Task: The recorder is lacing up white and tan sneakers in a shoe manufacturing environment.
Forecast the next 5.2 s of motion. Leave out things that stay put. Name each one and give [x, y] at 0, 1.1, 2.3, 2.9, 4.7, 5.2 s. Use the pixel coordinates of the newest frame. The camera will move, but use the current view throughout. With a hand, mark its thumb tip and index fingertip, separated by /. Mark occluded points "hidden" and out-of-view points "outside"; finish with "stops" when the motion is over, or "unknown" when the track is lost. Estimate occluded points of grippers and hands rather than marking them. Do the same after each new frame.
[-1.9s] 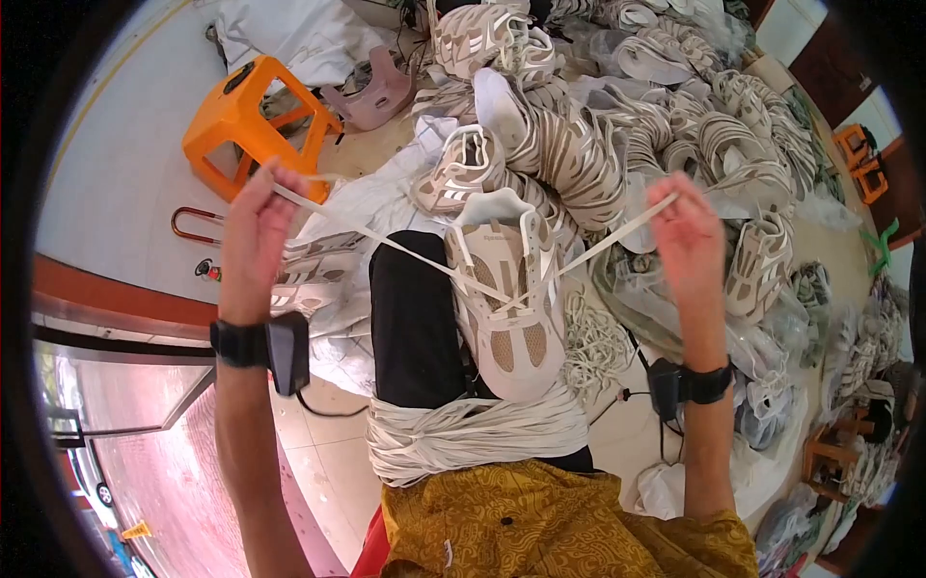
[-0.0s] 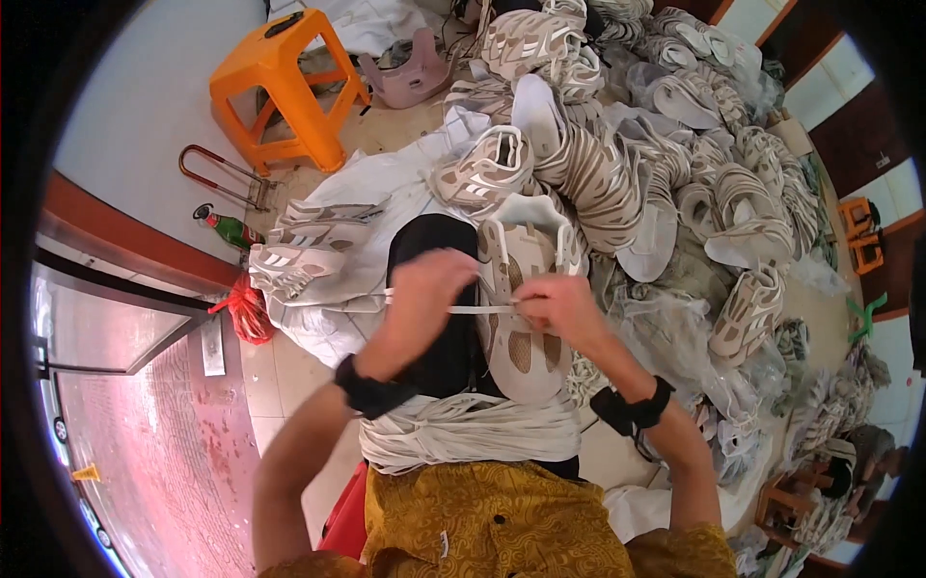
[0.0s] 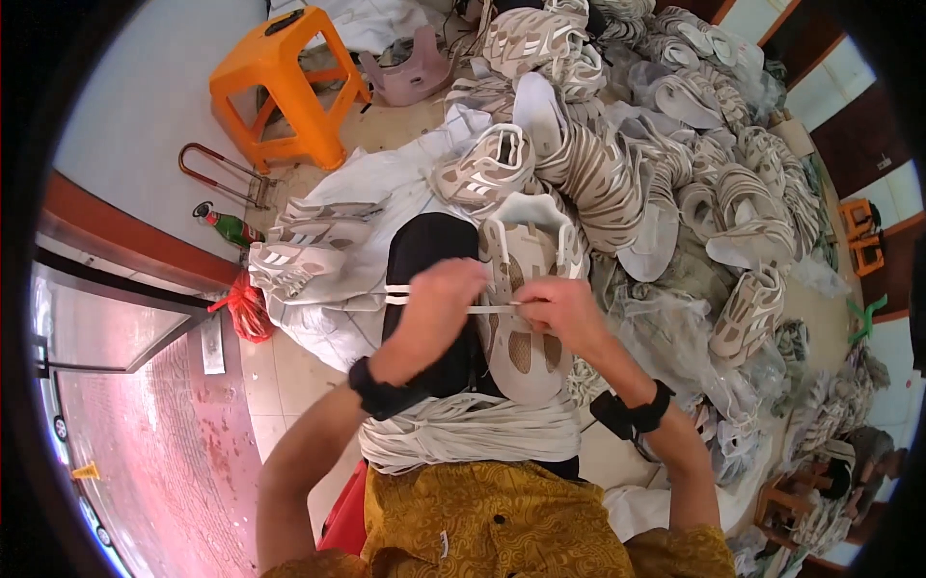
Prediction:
white flat shoelace: [499, 309] [526, 327] [531, 337] [533, 337] [530, 300] [532, 305]
white and tan sneaker upper: [527, 299] [510, 301] [494, 302] [495, 303] [507, 306] [513, 303]
left hand: [484, 285]/[482, 276] [499, 305]/[491, 303] [529, 304]/[527, 302] [538, 309]/[538, 309] [149, 246]/[146, 248] [501, 334]/[506, 321]
right hand: [528, 307]/[522, 303] [561, 312]/[560, 301] [553, 322]/[559, 320] [556, 331]/[558, 324] [808, 278]/[802, 271] [561, 308]/[555, 291]

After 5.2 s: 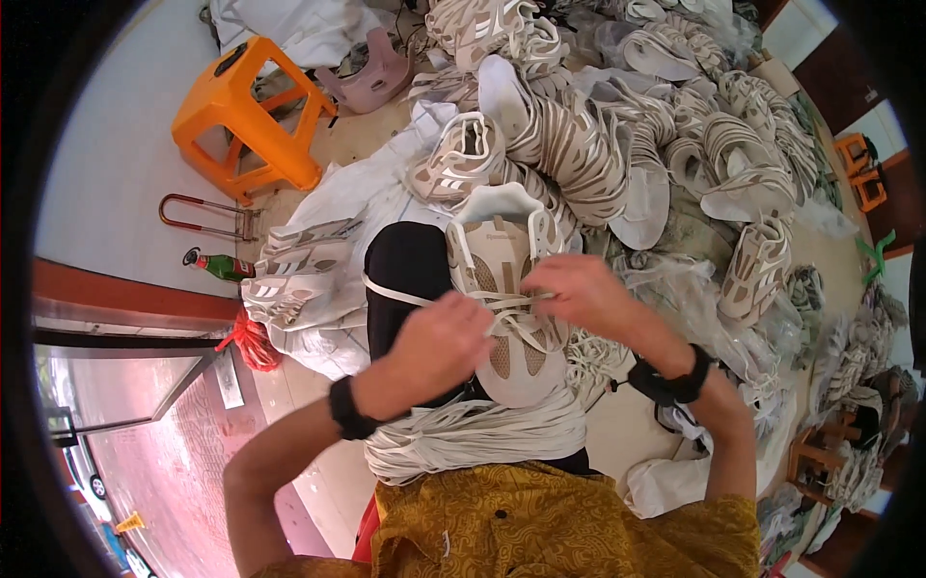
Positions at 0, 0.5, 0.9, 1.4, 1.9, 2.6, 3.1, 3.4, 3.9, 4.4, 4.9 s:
white flat shoelace: [509, 305] [510, 302] [509, 300] [503, 302] [507, 303] [497, 305] [510, 302] [507, 303] [508, 309] [523, 332] [502, 311]
left hand: [482, 340]/[483, 326] [466, 312]/[470, 305] [454, 308]/[453, 296] [449, 287]/[440, 286] [445, 282]/[433, 280] [300, 275]/[306, 270] [262, 203]/[277, 195] [161, 241]/[167, 231] [128, 341]/[127, 335] [80, 355]/[78, 347] [427, 267]/[431, 263]
right hand: [542, 302]/[533, 286] [549, 282]/[541, 274] [613, 258]/[608, 246] [533, 348]/[535, 333] [557, 315]/[563, 311] [546, 285]/[546, 277] [612, 282]/[602, 274] [765, 230]/[757, 224] [819, 243]/[814, 238] [901, 335]/[900, 323] [546, 274]/[542, 272]

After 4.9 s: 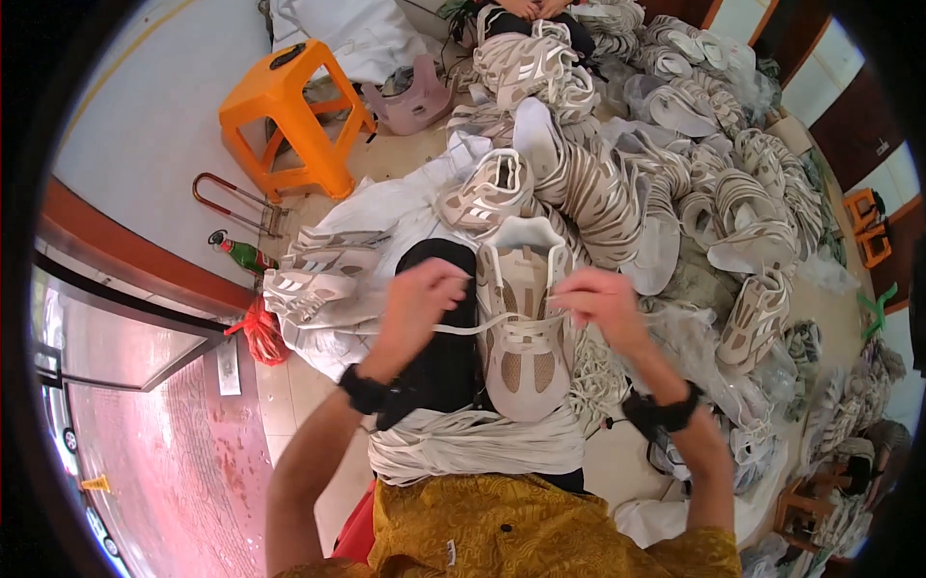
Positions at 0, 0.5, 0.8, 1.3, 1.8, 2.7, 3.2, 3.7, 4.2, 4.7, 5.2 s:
white and tan sneaker upper: [522, 316] [522, 319] [521, 320] [510, 320] [508, 322] [506, 328] [517, 324] stops
left hand: [457, 282]/[460, 279] [490, 328]/[490, 320] [493, 330]/[493, 320] [485, 315]/[479, 312] [515, 313]/[508, 317] [523, 311]/[515, 321] [380, 193]/[414, 184] [184, 265]/[190, 262] [497, 325]/[507, 316] [490, 323]/[493, 317] [491, 323]/[491, 323]
right hand: [564, 299]/[560, 297] [516, 324]/[513, 326] [556, 308]/[554, 307] [550, 322]/[555, 322] [549, 332]/[553, 327] [550, 329]/[543, 296] [595, 302]/[589, 294] [782, 296]/[779, 297] [550, 311]/[541, 297] [537, 309]/[537, 301] [562, 299]/[556, 289]

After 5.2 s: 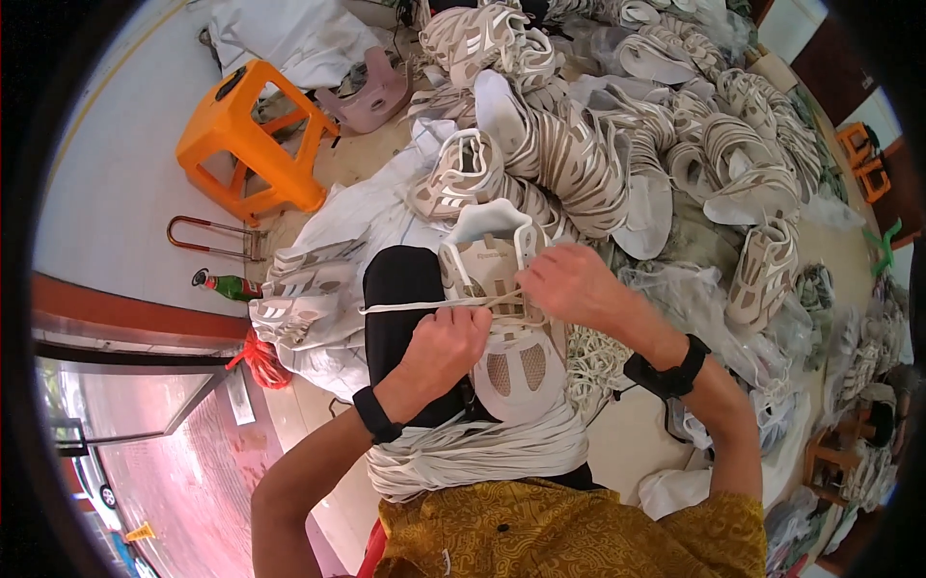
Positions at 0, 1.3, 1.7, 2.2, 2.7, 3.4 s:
left hand: [467, 326]/[467, 327] [474, 315]/[471, 307] [466, 326]/[473, 312] [469, 320]/[472, 316] [461, 292]/[461, 275] [357, 279]/[353, 278]
right hand: [540, 290]/[531, 280] [514, 294]/[504, 284] [536, 285]/[526, 273] [513, 292]/[502, 285] [556, 287]/[543, 276] [553, 279]/[541, 272]

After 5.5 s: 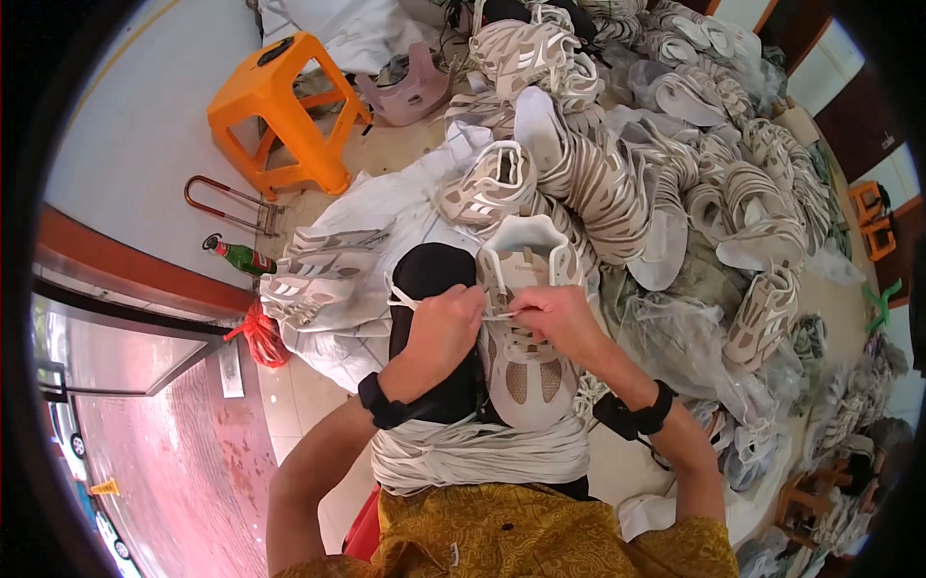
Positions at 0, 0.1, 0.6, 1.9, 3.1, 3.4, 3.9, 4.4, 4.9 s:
white flat shoelace: [509, 322] [508, 325] [513, 333] [523, 339] [525, 326] [525, 312] [534, 316] [526, 328] [522, 321]
left hand: [477, 305]/[477, 302] [482, 315]/[479, 309] [489, 324]/[490, 317] [530, 308]/[525, 311] [328, 193]/[356, 176] [192, 255]/[197, 242] [425, 279]/[430, 264] [501, 325]/[502, 317] [492, 315]/[489, 308]
right hand: [521, 317]/[515, 309] [522, 324]/[517, 318] [517, 332]/[512, 327] [550, 327]/[557, 324] [626, 271]/[613, 274] [785, 252]/[777, 248] [744, 262]/[743, 271] [546, 321]/[541, 310] [550, 322]/[557, 319]

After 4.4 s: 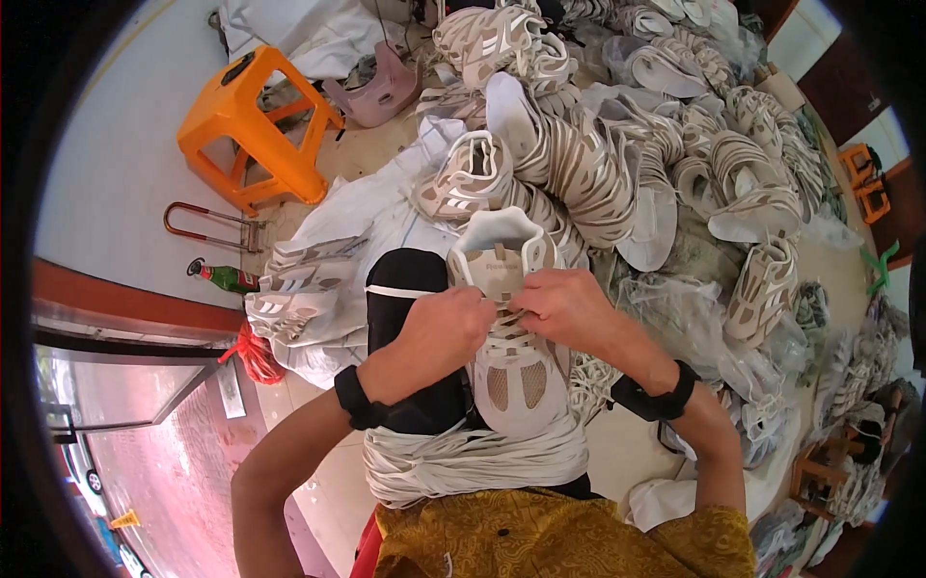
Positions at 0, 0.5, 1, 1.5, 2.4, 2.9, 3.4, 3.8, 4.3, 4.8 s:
white flat shoelace: [506, 327] [502, 319] [513, 312] [504, 311] [507, 307] [508, 309] [505, 310] [507, 305] [515, 317] [482, 313]
left hand: [480, 326]/[480, 318] [470, 316]/[466, 309] [471, 309]/[471, 300] [457, 307]/[452, 293] [410, 227]/[410, 216] [478, 316]/[477, 308] [474, 324]/[469, 323] [466, 302]/[462, 298] [517, 290]/[512, 275] [197, 118]/[218, 112]
right hand: [528, 317]/[521, 307] [531, 318]/[539, 315] [563, 299]/[563, 287] [551, 310]/[550, 305] [624, 258]/[614, 256] [601, 218]/[586, 206] [586, 215]/[579, 214] [653, 205]/[647, 206] [652, 171]/[640, 153] [480, 269]/[462, 243]

